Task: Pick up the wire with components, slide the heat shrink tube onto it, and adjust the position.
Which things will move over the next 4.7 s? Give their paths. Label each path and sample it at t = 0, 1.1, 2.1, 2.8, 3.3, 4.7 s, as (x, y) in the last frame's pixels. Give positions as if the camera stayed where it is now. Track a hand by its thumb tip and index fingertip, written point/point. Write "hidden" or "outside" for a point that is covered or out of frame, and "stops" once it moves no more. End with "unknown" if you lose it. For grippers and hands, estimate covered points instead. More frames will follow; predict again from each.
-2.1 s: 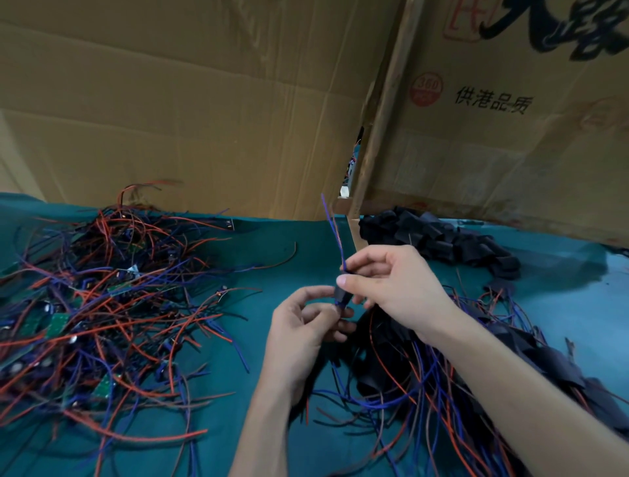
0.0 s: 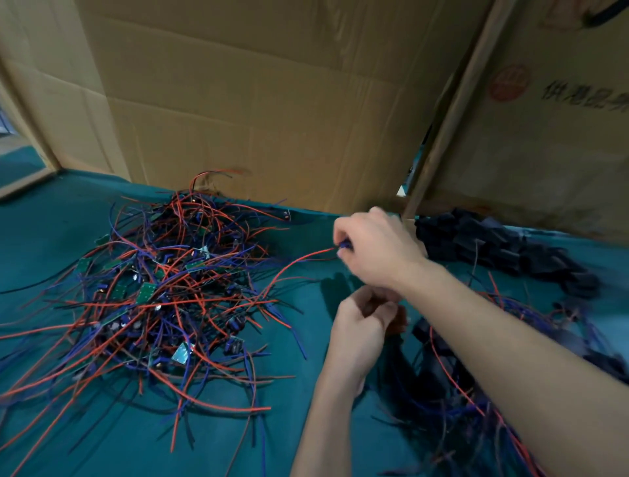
small circuit board with colored wires: (344, 245) (391, 322) (395, 348) (402, 374) (389, 366) (370, 377)
black heat shrink tube: hidden (580, 283) (628, 238) (420, 285) (386, 301) (418, 267)
left hand: (389, 309)/(398, 304) (388, 303)/(400, 300) (407, 327)/(430, 300) (403, 306)/(404, 335) (378, 281)/(396, 278) (374, 278)/(382, 307)
right hand: (338, 245)/(337, 241) (571, 297)/(571, 273) (624, 236)/outside (418, 287)/(420, 267) (384, 304)/(379, 293) (432, 247)/(442, 256)

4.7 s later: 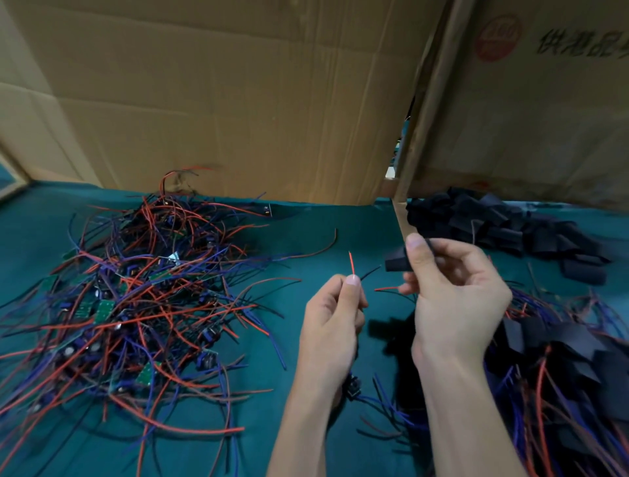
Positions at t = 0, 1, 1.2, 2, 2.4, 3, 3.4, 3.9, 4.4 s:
small circuit board with colored wires: (352, 387) (355, 386) (353, 384) (364, 299) (358, 289) (365, 287) (372, 291) (372, 288) (377, 288)
black heat shrink tube: (401, 260) (367, 287) (363, 289) (396, 264) (381, 268) (382, 271) (388, 272) stops
left hand: (354, 276)/(362, 307) (357, 312)/(365, 302) (357, 314)/(362, 284) (372, 302)/(375, 284) (366, 297)/(367, 273) (361, 291)/(358, 284) (366, 298)/(367, 286) (372, 302)/(371, 287) (380, 301)/(379, 292)
right hand: (415, 236)/(427, 245) (363, 274)/(378, 258) (349, 293)/(365, 259) (392, 249)/(452, 221) (390, 258)/(399, 235) (390, 252)/(394, 243) (400, 250)/(401, 242) (402, 245)/(402, 243) (404, 245)/(403, 239)

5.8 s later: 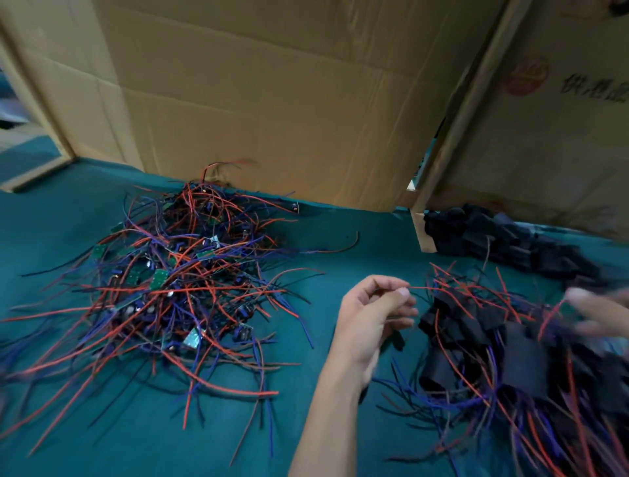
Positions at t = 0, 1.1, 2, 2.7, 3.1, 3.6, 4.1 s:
small circuit board with colored wires: hidden (328, 250) (390, 306) (390, 309) (389, 309) (391, 309) (383, 292)
black heat shrink tube: hidden hidden hidden (464, 244) (468, 201) (444, 207) (392, 262)
left hand: (406, 296)/(406, 292) (395, 304)/(403, 295) (389, 283)/(406, 291) (393, 287)/(405, 283) (393, 287)/(406, 284) (393, 287)/(406, 283) (392, 295)/(397, 279)

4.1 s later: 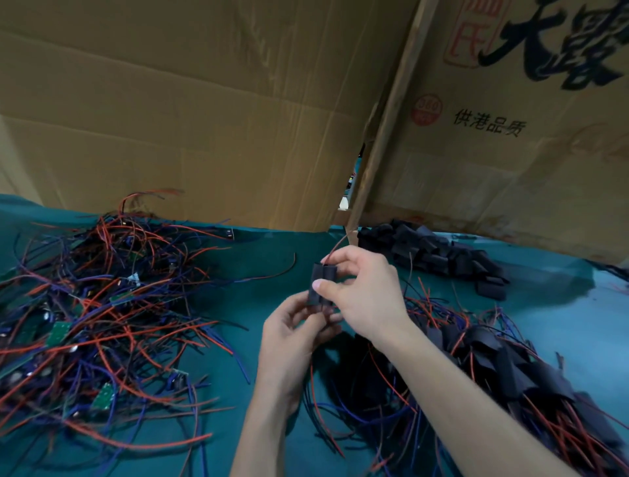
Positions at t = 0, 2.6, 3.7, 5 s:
small circuit board with colored wires: (177, 380) (247, 295) (324, 337) (319, 344)
black heat shrink tube: hidden hidden (365, 238) (393, 229)
left hand: (325, 317)/(328, 301) (324, 315)/(325, 314) (323, 304)/(336, 304) (324, 304)/(338, 301)
right hand: (318, 284)/(323, 267) (256, 300)/(246, 296) (354, 247)/(370, 250) (397, 229)/(408, 217)

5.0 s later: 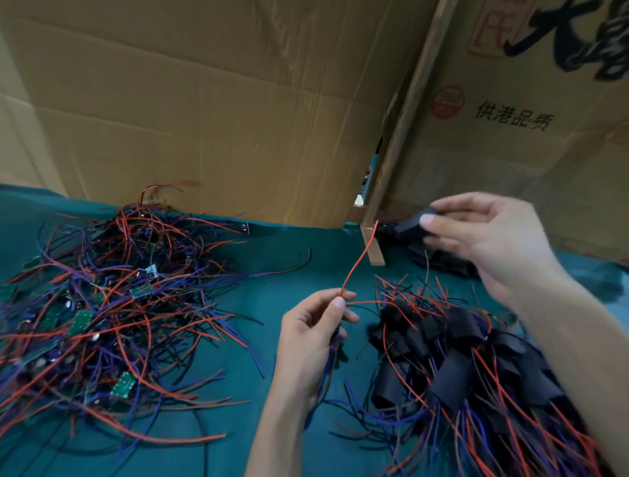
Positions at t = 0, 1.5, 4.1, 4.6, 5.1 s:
small circuit board with colored wires: (335, 339) (344, 309) hidden hidden hidden
black heat shrink tube: (415, 224) (353, 285) hidden hidden hidden
small circuit board with colored wires: (123, 386) (123, 386) (229, 305) (315, 294) (333, 331)
left hand: (341, 299)/(356, 297) (345, 317)/(322, 279) (349, 315)/(352, 305) (310, 293)/(321, 295) (338, 301)/(349, 307)
right hand: (420, 224)/(431, 212) (341, 273)/(362, 264) (285, 267)/(300, 267) (328, 365)/(337, 360) (407, 248)/(407, 234)

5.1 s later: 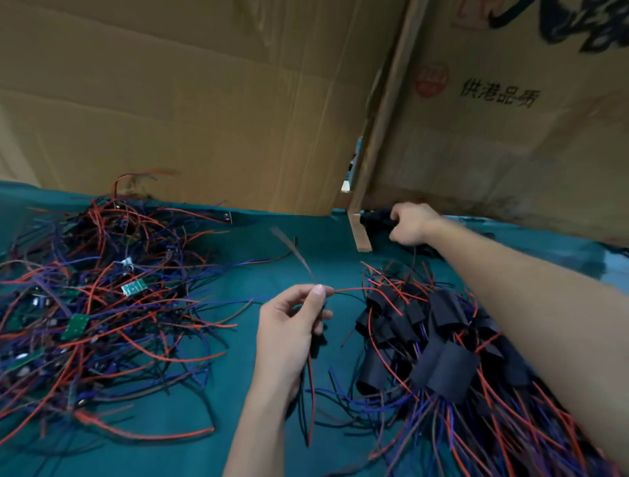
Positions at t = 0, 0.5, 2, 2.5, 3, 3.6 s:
small circuit board with colored wires: (314, 320) (316, 327) (321, 338) (322, 307) (328, 299) (326, 300)
black heat shrink tube: (389, 218) (411, 213) (419, 221) (334, 278) (341, 278) (333, 288)
left hand: (320, 289)/(331, 295) (332, 294)/(335, 288) (349, 313)/(357, 310) (329, 303)/(325, 278) (325, 306)/(314, 275) (334, 292)/(332, 281)
right hand: (393, 234)/(393, 219) (408, 218)/(405, 211) (434, 189)/(427, 208) (315, 266)/(331, 269) (322, 252)/(342, 271) (316, 250)/(352, 283)

